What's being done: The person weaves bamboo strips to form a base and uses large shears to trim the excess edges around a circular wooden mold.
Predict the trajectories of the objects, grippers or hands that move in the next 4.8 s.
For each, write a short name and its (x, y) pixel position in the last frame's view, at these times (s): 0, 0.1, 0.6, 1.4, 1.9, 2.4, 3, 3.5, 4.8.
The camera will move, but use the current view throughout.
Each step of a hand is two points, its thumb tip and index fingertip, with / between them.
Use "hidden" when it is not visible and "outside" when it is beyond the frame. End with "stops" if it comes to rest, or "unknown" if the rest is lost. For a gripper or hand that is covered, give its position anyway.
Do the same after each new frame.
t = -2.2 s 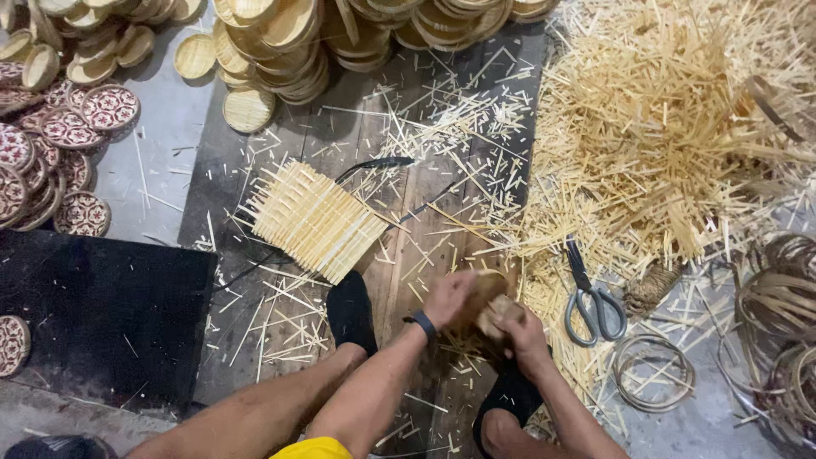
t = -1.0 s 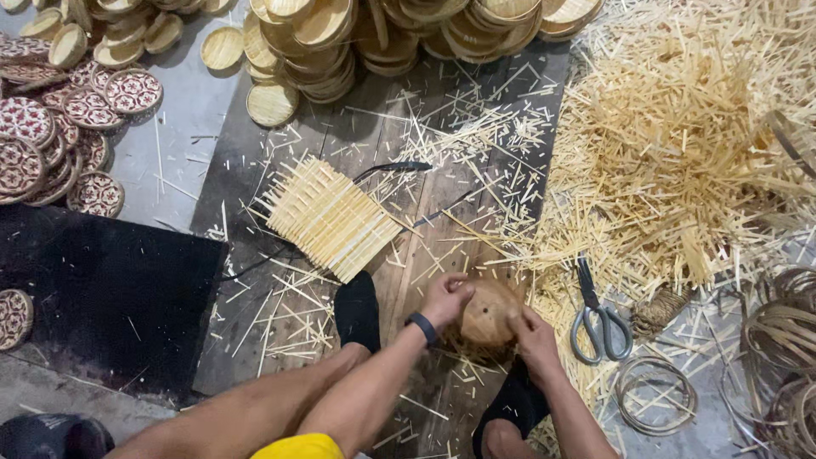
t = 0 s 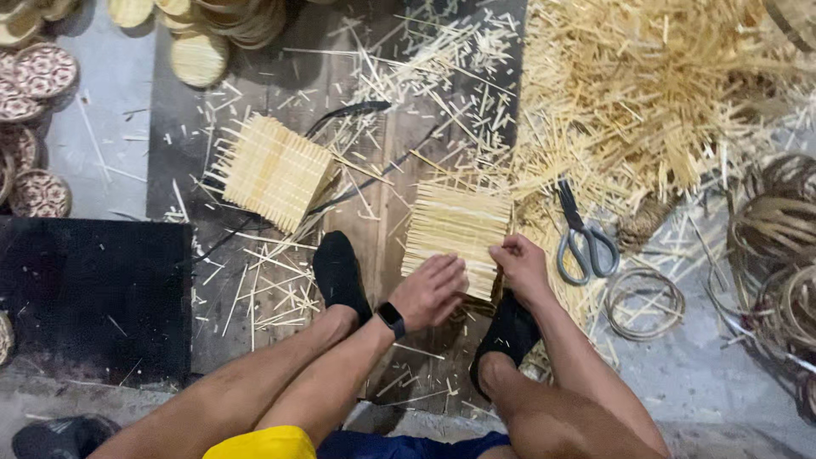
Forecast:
thin bamboo hoop: hidden hidden hidden (648, 304) (588, 319) (519, 299) (468, 258) (469, 216) (463, 239)
left hand: (456, 298)/(470, 272) (448, 275)/(447, 255) (420, 240)/(414, 237) (386, 226)/(374, 214) (554, 190)/(558, 242) (470, 183)/(488, 234) (446, 191)/(435, 210) (429, 197)/(430, 197) (430, 228)/(424, 222)
right hand: (492, 249)/(496, 249) (493, 249)/(497, 248) (494, 253)/(497, 248) (649, 294)/(653, 278) (583, 285)/(587, 267) (482, 248)/(484, 236) (521, 207)/(541, 244) (508, 215)/(515, 215) (497, 239)/(503, 234)

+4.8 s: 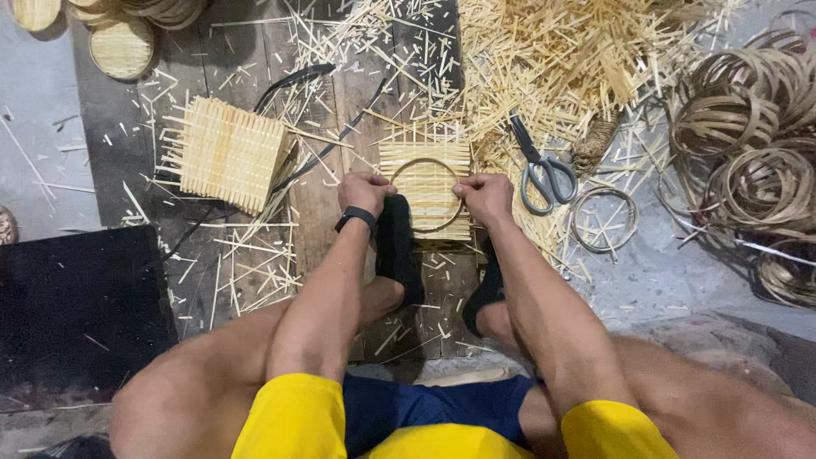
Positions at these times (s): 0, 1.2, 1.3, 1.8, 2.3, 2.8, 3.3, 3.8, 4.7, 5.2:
round wooden mold with block handle: hidden hidden hidden hidden hidden (422, 184) (414, 190) (409, 188) (436, 187) (436, 191)
large gray-handled shears: (542, 167) (542, 167) (542, 167) (542, 167) (542, 167) (542, 167) (546, 185) (561, 111) (500, 189) (498, 180)
woven bamboo mat: (426, 189) (445, 184) (444, 183) (434, 195) (436, 187) (445, 221) (446, 205) (443, 204) (455, 199) (453, 209)
left hand: (391, 191)/(383, 186) (433, 158)/(432, 154) (431, 158)/(432, 158) (430, 164)/(427, 167) (432, 170)/(425, 157) (404, 217)/(411, 207) (425, 210)/(407, 160) (420, 202)/(392, 171) (442, 205)/(431, 169) (433, 212)/(441, 175)
right hand: (456, 188)/(462, 183) (427, 226)/(426, 238) (428, 224)/(424, 234) (453, 176)/(461, 192) (525, 124)/(518, 143) (570, 181)/(575, 175) (554, 221)/(554, 215) (548, 139)/(560, 145) (509, 204)/(521, 196) (505, 200)/(522, 183)

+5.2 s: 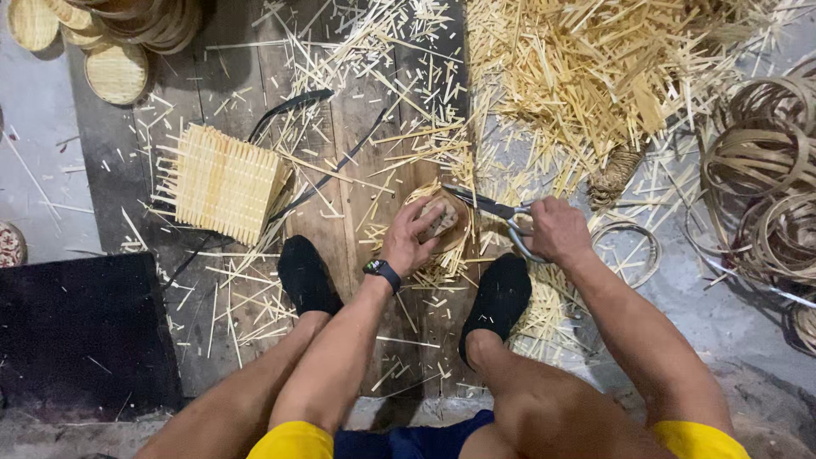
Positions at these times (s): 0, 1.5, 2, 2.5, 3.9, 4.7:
large gray-handled shears: (505, 214) (522, 221) (511, 221) (500, 218) (498, 212) (508, 209)
left hand: (436, 241)/(443, 205) (447, 237)/(423, 200) (439, 241)/(427, 202) (447, 243)/(430, 201) (449, 241)/(434, 207) (442, 255)/(456, 228)
right hand: (518, 228)/(539, 208) (526, 239)/(556, 217) (516, 234)/(547, 218) (518, 232)/(532, 217) (504, 225)/(530, 208) (514, 223)/(538, 205)

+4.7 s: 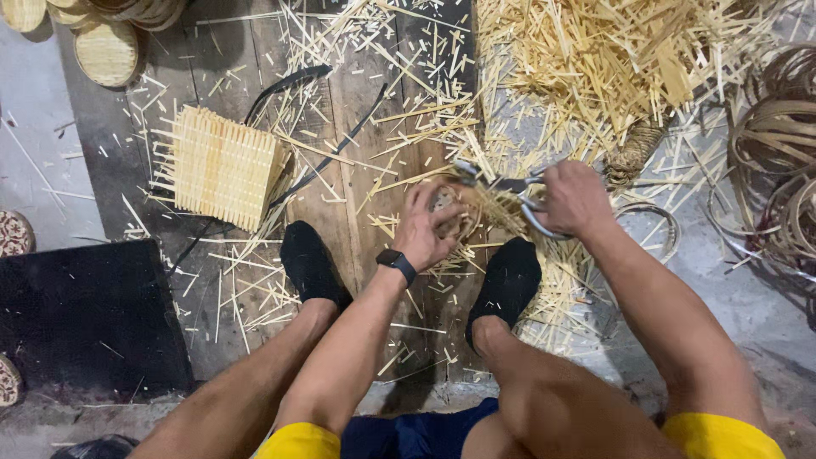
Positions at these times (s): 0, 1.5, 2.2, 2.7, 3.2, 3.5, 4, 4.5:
large gray-handled shears: (520, 189) (662, 225) (565, 184) (573, 174) stops
thin bamboo hoop: hidden (436, 204) (432, 199) (453, 217) (450, 210) (448, 209) (437, 209) (450, 205)
left hand: (451, 239)/(465, 210) (455, 228)/(451, 192) (405, 167)/(399, 167) (438, 181)/(439, 178) (418, 213)/(423, 213) (417, 204)/(421, 201) (414, 213)/(416, 208) (435, 196)/(437, 182)
right hand: (527, 204)/(553, 184) (645, 240)/(656, 231) (565, 214)/(585, 195) (478, 201)/(481, 204) (483, 212)/(485, 218) (481, 211)/(481, 218) (477, 209)/(478, 216) (455, 215)/(451, 217)

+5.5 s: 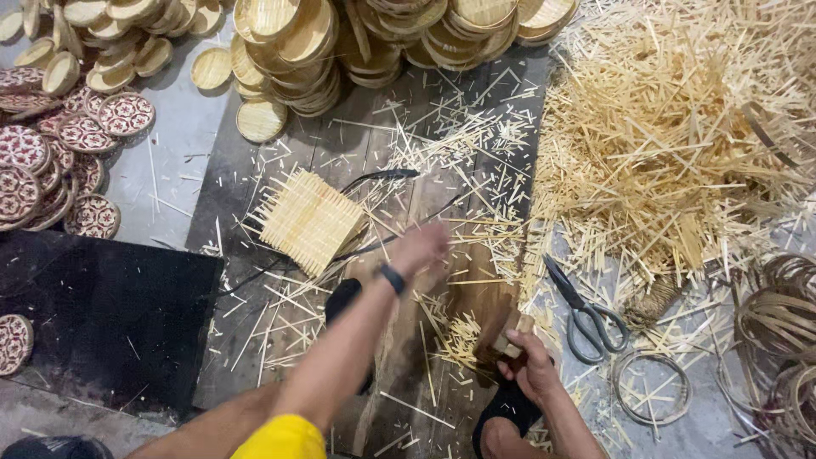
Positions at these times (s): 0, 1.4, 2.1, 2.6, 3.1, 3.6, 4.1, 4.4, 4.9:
woven bamboo mat: (309, 222) (471, 307) (469, 309) (480, 297) stops
thin bamboo hoop: hidden hidden hidden (655, 410) (598, 372) (560, 389) (501, 281) (494, 304) (485, 301)
left hand: (445, 251)/(444, 252) (449, 353)/(470, 333) (424, 307)/(413, 294) (395, 287)/(383, 275) (556, 279)/(563, 291) (518, 260)/(507, 322) (445, 238)/(473, 247) (466, 245)/(464, 261) (463, 246)/(451, 263)
right hand: (514, 332)/(504, 334) (498, 322)/(497, 319) (531, 330)/(538, 327) (682, 436)/(693, 448) (631, 357)/(631, 345) (532, 332)/(545, 330) (571, 271)/(546, 275) (555, 273)/(537, 299) (535, 263)/(542, 301)

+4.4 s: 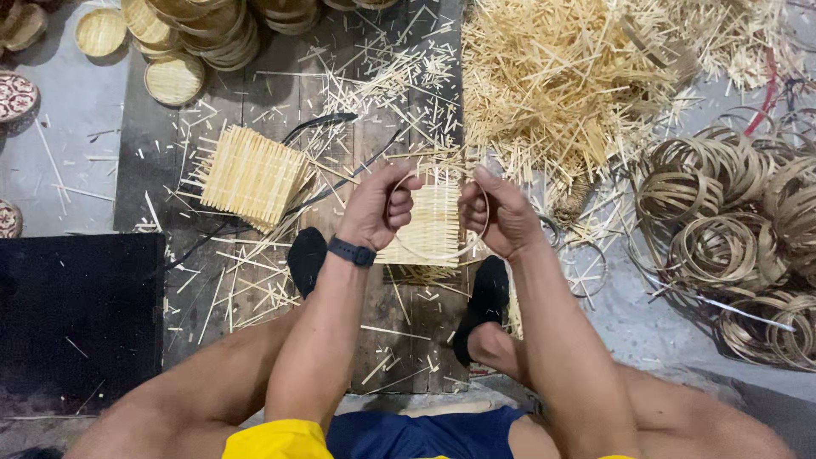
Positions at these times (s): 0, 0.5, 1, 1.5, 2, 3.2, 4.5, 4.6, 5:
thin bamboo hoop: (437, 213) (427, 216) (413, 226) (410, 227) (411, 229) (422, 232) (414, 225) (412, 226) (424, 217)
left hand: (401, 166)/(402, 181) (397, 171)/(389, 190) (380, 206)/(378, 207) (381, 223)/(375, 218) (380, 227)/(374, 223) (420, 200)/(420, 196) (387, 202)/(380, 211) (389, 202)/(381, 211) (413, 204)/(404, 197)
right hand: (484, 170)/(473, 198) (464, 170)/(475, 203) (444, 215)/(450, 213) (440, 221)/(446, 218) (440, 223)/(445, 220) (414, 260)/(415, 275) (514, 169)/(510, 178) (537, 161)/(531, 169) (745, 363)/(768, 347)

